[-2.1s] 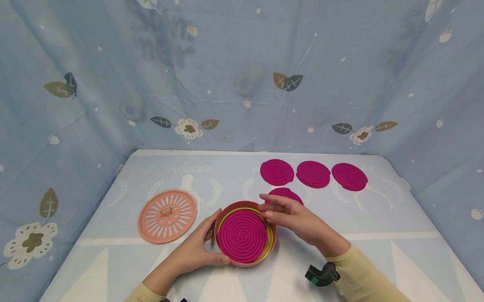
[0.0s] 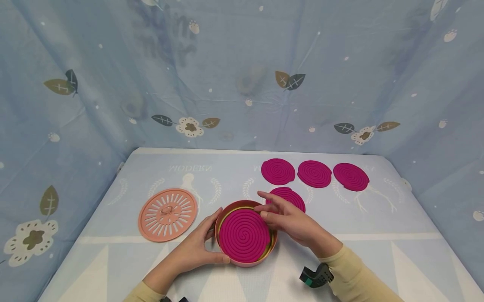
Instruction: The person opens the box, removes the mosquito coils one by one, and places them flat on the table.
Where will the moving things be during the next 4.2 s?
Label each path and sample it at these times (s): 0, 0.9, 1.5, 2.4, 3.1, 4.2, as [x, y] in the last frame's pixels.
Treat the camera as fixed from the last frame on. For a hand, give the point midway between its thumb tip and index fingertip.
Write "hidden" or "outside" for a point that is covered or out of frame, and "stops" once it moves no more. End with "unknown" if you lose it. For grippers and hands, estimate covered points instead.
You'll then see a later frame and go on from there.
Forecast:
magenta mosquito coil: [244, 235] [244, 235] [244, 234] [249, 230] [259, 223] [299, 213]
right hand: [257, 204] [261, 220] [258, 224] [264, 218] [278, 214] [319, 210]

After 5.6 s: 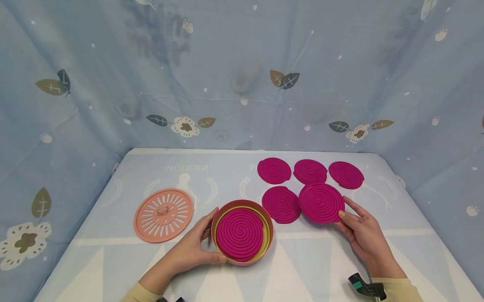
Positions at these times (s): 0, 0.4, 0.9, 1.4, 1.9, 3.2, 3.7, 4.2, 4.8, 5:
right hand: [341, 206] [345, 205] [344, 205] [347, 207] [352, 209] [354, 207] [351, 202] [324, 195] [280, 197] [269, 199]

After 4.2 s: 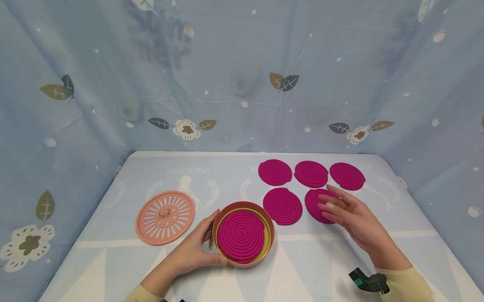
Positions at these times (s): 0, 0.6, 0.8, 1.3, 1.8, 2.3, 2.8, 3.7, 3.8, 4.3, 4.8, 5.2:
right hand: [325, 196] [281, 198] [269, 201] [247, 209] [238, 216] [242, 215] [246, 208] [261, 213] [262, 214] [259, 224] [256, 226] [258, 222]

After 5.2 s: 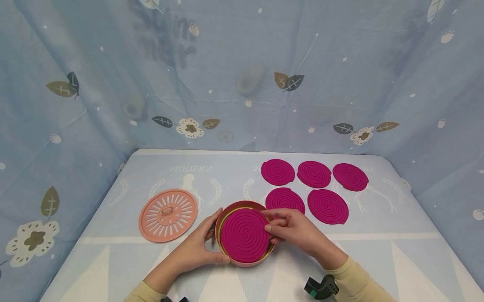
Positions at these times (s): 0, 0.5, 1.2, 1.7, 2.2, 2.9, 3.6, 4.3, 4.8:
magenta mosquito coil: [246, 235] [260, 226] [302, 210] [332, 204] [351, 202] [370, 204] [373, 210] stops
right hand: [261, 222] [277, 214] [323, 205] [354, 205] [371, 203] [389, 206] [394, 213] [401, 219] [408, 220]

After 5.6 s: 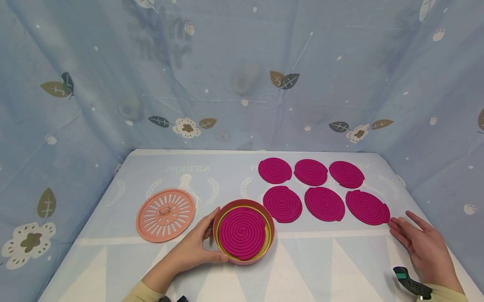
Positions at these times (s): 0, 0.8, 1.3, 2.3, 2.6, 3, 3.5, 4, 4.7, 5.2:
right hand: [404, 214] [377, 192] [334, 186] [259, 201] [247, 208] [237, 213] [239, 209] [244, 203] [253, 212] [252, 221]

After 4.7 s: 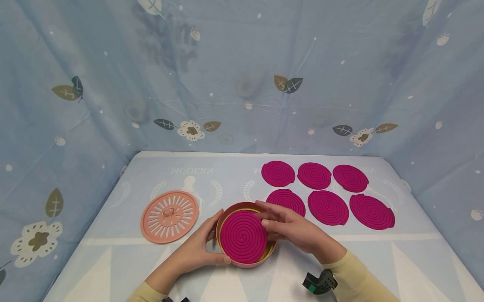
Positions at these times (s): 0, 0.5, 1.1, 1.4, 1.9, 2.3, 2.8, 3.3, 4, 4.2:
magenta mosquito coil: [244, 237] [244, 236] [247, 233] [253, 227] [274, 224] [288, 223] [301, 226] [305, 227] [307, 233] [306, 238]
right hand: [257, 214] [255, 223] [259, 221] [269, 215] [290, 216] [306, 217] [319, 221] [324, 222] [324, 227] [322, 230]

